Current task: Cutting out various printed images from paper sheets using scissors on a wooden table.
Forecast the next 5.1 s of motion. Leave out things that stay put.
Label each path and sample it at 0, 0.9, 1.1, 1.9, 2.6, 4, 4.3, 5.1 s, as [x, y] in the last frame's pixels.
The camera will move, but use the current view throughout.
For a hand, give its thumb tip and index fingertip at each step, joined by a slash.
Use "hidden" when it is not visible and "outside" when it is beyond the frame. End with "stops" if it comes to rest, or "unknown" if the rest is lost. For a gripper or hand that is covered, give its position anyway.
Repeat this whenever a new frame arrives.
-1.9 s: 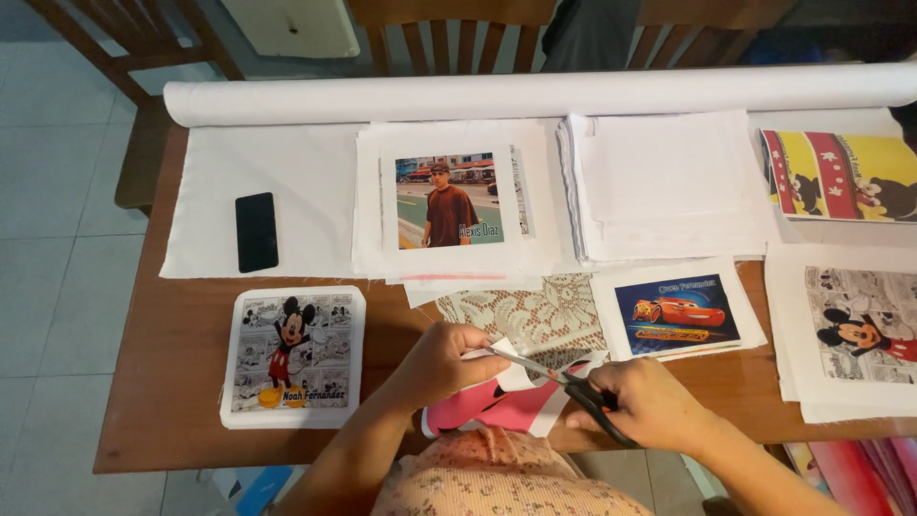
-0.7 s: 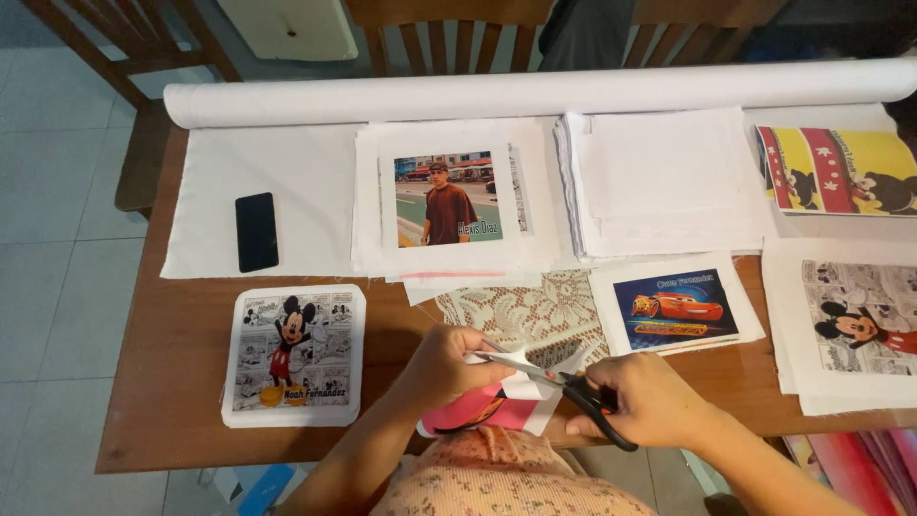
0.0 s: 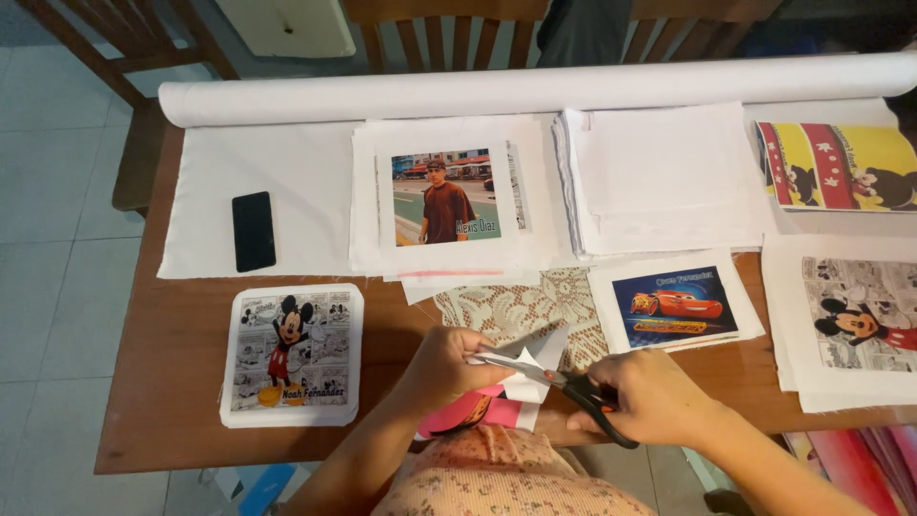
black-handled scissors: [552, 377] [561, 344] [539, 333] [605, 360] [559, 363] [571, 372] [570, 373] [564, 380]
pink portrait print labeled Bautista Diaz: [484, 401] [496, 402] [495, 399] [515, 362] [506, 393] [502, 395] [501, 396] [500, 408]
left hand: [510, 376]/[510, 368] [528, 381]/[519, 381] [526, 368]/[523, 355] [486, 313]/[487, 334] [514, 361]/[480, 373] [519, 368]/[498, 384] [519, 374]/[508, 381] [525, 389]/[518, 388]
right hand: [571, 425]/[616, 406] [558, 389]/[605, 392] [532, 380]/[560, 381] [581, 390]/[609, 394] [563, 424]/[600, 395] [582, 421]/[633, 404] [585, 416]/[632, 405] [577, 432]/[628, 404]

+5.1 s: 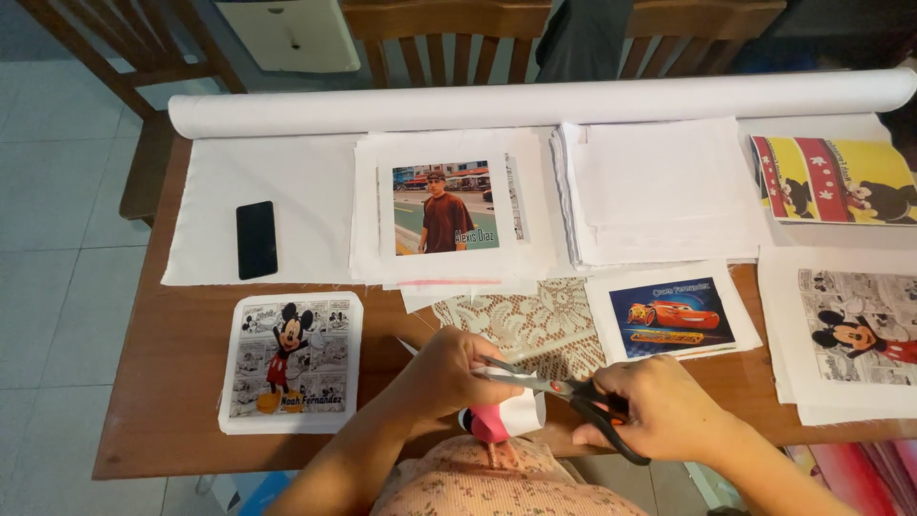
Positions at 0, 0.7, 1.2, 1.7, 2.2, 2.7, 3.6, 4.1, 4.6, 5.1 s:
black-handled scissors: [560, 388] [558, 390] [553, 357] [689, 337] [636, 361] [548, 371] [547, 375] [560, 376] stops
pink portrait print labeled Bautista Diaz: [496, 414] [496, 421] [511, 418] [564, 388] [485, 371] [475, 395] [479, 402] [476, 404] stops
left hand: [521, 396]/[513, 395] [521, 401]/[506, 405] [532, 400]/[529, 398] [465, 402]/[439, 403] [386, 320]/[385, 314] [493, 363]/[456, 380] [501, 374]/[467, 387] [495, 371]/[462, 391] [501, 381]/[473, 396] [498, 382]/[490, 390]
right hand: [573, 441]/[624, 413] [574, 436]/[618, 415] [548, 414]/[574, 408] [643, 369]/[663, 376] [611, 393]/[631, 409] [550, 428]/[586, 400] [555, 420]/[601, 402] [567, 419]/[617, 403] stops

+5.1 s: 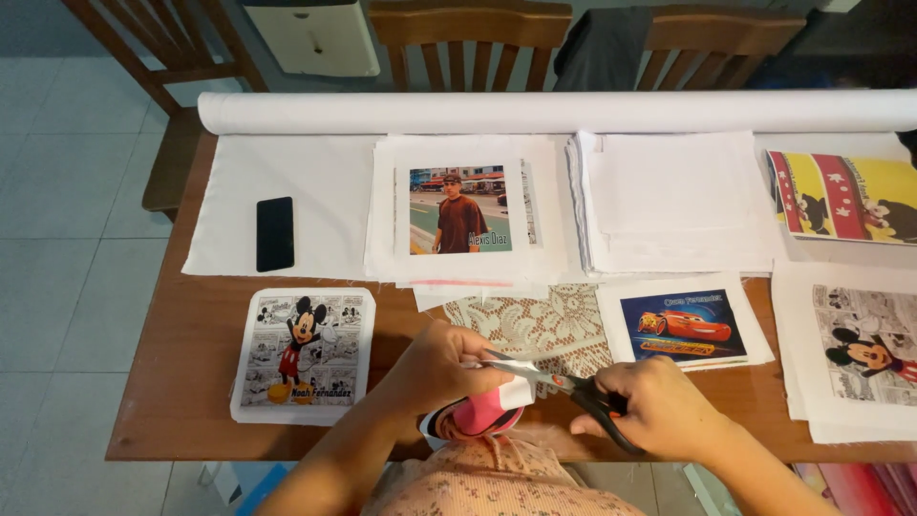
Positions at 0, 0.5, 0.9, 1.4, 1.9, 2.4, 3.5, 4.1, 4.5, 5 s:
black-handled scissors: [565, 383] [566, 385] [561, 388] [571, 358] [533, 403] [662, 427] [658, 385] [544, 318] [564, 344] [632, 378]
pink portrait print labeled Bautista Diaz: [483, 407] [482, 409] [481, 413] [485, 414] [473, 410] [518, 438] [504, 443] [484, 367] stops
left hand: [508, 379]/[500, 387] [511, 385]/[497, 391] [518, 393]/[498, 403] [519, 390]/[509, 400] [474, 409]/[481, 395] [386, 457]/[393, 461] [394, 390]/[397, 396] [423, 342]/[421, 308] [416, 343]/[417, 319] [396, 258]/[396, 246]
right hand: [572, 426]/[624, 412] [576, 427]/[627, 411] [572, 429]/[621, 410] [564, 405]/[601, 403] [529, 415]/[530, 408] [670, 431]/[649, 422] [642, 422]/[645, 413] [563, 343]/[568, 318] [576, 374]/[586, 350] [605, 394]/[620, 394]

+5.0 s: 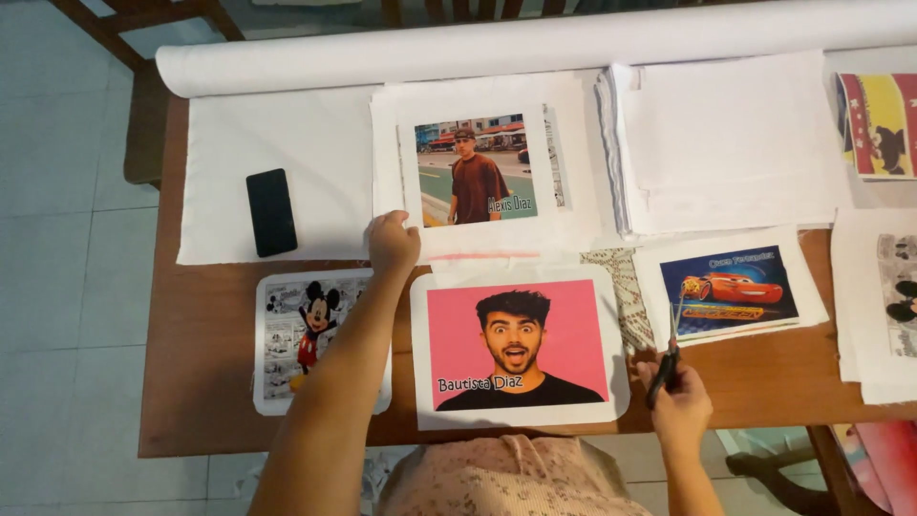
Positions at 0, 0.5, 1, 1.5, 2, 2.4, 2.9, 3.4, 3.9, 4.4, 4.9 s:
black-handled scissors: [672, 348] [744, 365] [600, 367] [561, 358] [586, 377] [585, 378] [587, 378] [596, 382] [599, 383] [596, 387] [593, 390]
pink portrait print labeled Bautista Diaz: [516, 345] [516, 345] [506, 355] [523, 354] [545, 355] [553, 357] [553, 357] [550, 357] [548, 363] stops
left hand: [408, 228]/[406, 214] [419, 353]/[425, 330] [411, 440]/[440, 429] [513, 375]/[504, 368] [550, 376]/[547, 375] [561, 377]/[533, 389] [555, 377]/[527, 390] [549, 381]/[546, 373] [542, 386]/[538, 379] [548, 388]/[543, 381] [547, 393]/[541, 384]
right hand: [643, 367]/[658, 364] [703, 373]/[715, 379] [589, 393]/[612, 391] [537, 400]/[550, 375] [583, 428]/[616, 409] [583, 427]/[618, 407] [591, 421]/[628, 409] [606, 419]/[642, 406] [607, 415]/[647, 410] [600, 427]/[641, 413] [603, 423]/[643, 413]

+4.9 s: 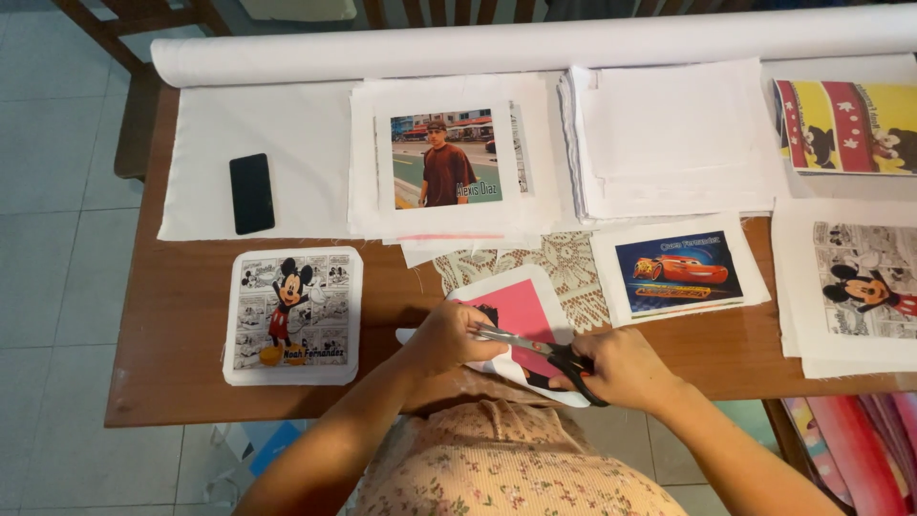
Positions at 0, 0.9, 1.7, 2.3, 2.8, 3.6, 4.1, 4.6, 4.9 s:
black-handled scissors: [545, 350] [537, 355] [544, 283] [627, 310] [546, 286] [539, 299] [541, 299] [550, 258] [522, 225]
pink portrait print labeled Bautista Diaz: [502, 331] [495, 332] [475, 352] [497, 387] [477, 321] stops
street portrait print labeled Alexis Diaz: [446, 159] [446, 159] [446, 159] [446, 159] [446, 159] [446, 159] [446, 159] [444, 158] [443, 189]
left hand: [499, 348]/[495, 342] [501, 359]/[497, 354] [402, 339]/[388, 315] [414, 381]/[418, 369] [421, 290]/[418, 257] [415, 236]/[421, 214] [404, 224]/[409, 218] [421, 203]/[420, 203] [427, 251]/[425, 236]
right hand: [552, 380]/[590, 370] [561, 378]/[581, 374] [555, 315]/[564, 291] [615, 361]/[621, 350] [563, 312]/[573, 285] [564, 325]/[570, 303] [564, 324]/[570, 302] [508, 276]/[521, 277] [484, 241]/[496, 252]

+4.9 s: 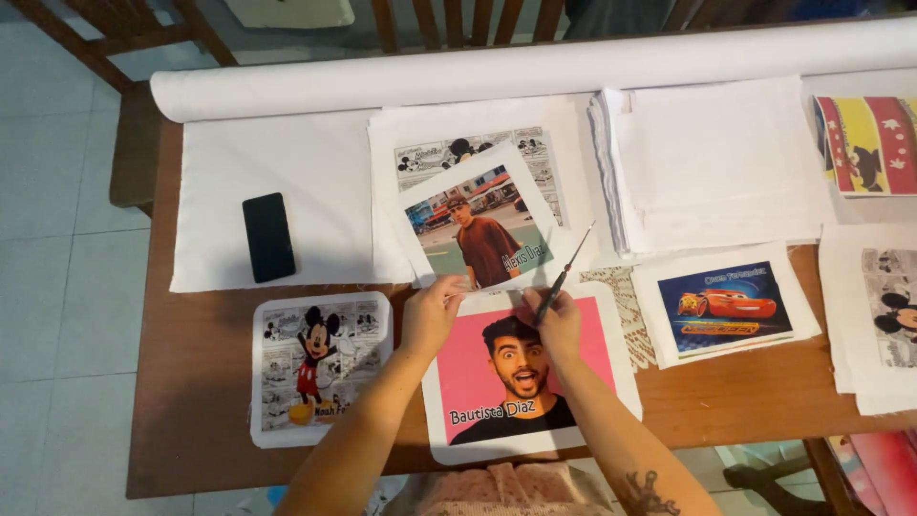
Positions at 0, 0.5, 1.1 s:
black-handled scissors: [565, 269] [535, 259] [512, 276]
left hand: [463, 298]/[461, 283] [441, 289]/[450, 262] [447, 301]/[462, 275]
right hand: [525, 288]/[536, 297] [499, 277]/[514, 293] [479, 282]/[485, 294]

